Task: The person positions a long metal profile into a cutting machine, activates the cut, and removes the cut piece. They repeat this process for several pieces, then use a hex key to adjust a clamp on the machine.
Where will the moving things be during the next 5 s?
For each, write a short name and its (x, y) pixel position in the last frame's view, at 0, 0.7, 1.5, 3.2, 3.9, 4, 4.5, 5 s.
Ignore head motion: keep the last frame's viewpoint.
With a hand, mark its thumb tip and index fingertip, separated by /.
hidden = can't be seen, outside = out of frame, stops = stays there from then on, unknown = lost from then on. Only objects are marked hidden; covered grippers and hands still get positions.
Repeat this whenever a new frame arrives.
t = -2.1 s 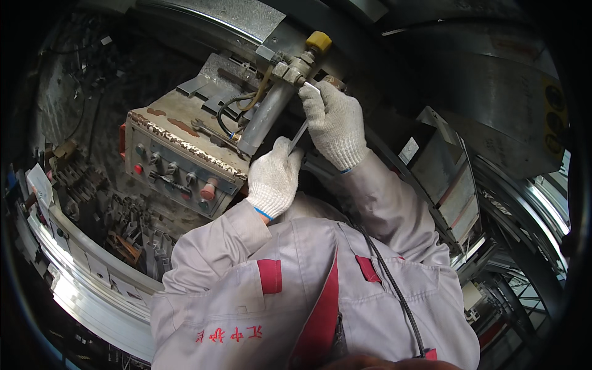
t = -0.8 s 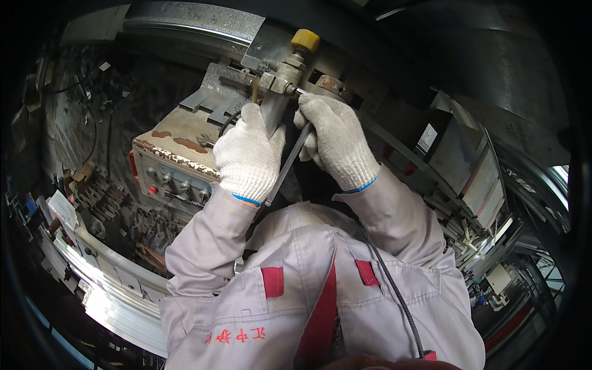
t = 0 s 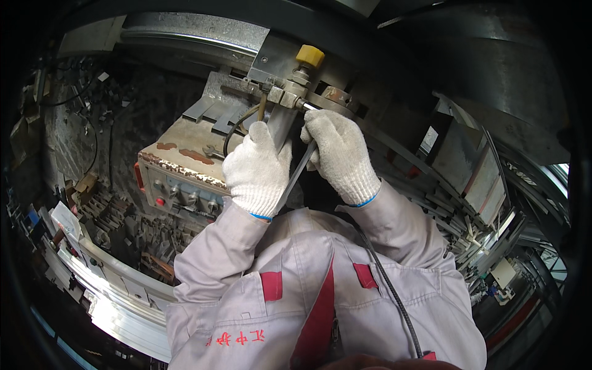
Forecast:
metal L-shaped hex key: (304, 159) (305, 156) (309, 158) (301, 146) (347, 62) (352, 51) (297, 178) (315, 149)
left hand: (287, 144)/(261, 134) (285, 149)/(259, 135) (286, 147)/(262, 134) (275, 163)/(258, 148) (390, 5)/outside (370, 1)/outside (292, 195)/(281, 182) (305, 187)/(299, 182)
right hand: (308, 114)/(303, 137) (306, 115)/(301, 139) (307, 117)/(312, 136) (315, 118)/(293, 137) (329, 63)/(321, 71) (333, 63)/(322, 71) (309, 163)/(297, 149) (324, 132)/(327, 120)

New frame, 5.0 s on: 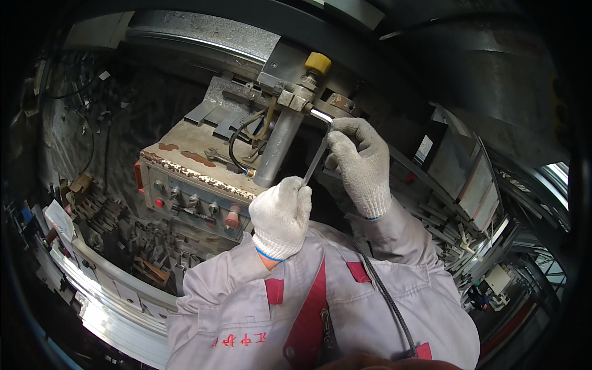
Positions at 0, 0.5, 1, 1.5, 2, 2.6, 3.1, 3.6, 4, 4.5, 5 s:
metal L-shaped hex key: (319, 153) (321, 148) (319, 146) (316, 152) (318, 158) (325, 147) (318, 157) (314, 156) (328, 165) (263, 130) (247, 48)
left hand: (308, 190)/(302, 185) (315, 175)/(308, 167) (313, 171)/(308, 164) (314, 174)/(312, 179) (310, 190)/(299, 172) (311, 188)/(307, 175) (297, 202)/(290, 202) (280, 200)/(281, 201) (313, 195)/(305, 178) (270, 148)/(272, 143) (255, 69)/(259, 67)
right hand: (329, 137)/(331, 126) (328, 123)/(325, 125) (325, 123)/(322, 125) (319, 118)/(320, 125) (334, 111)/(325, 135) (339, 107)/(331, 133) (337, 111)/(323, 139) (332, 113)/(318, 142) (343, 118)/(331, 144) (371, 95)/(389, 59) (374, 87)/(390, 47)

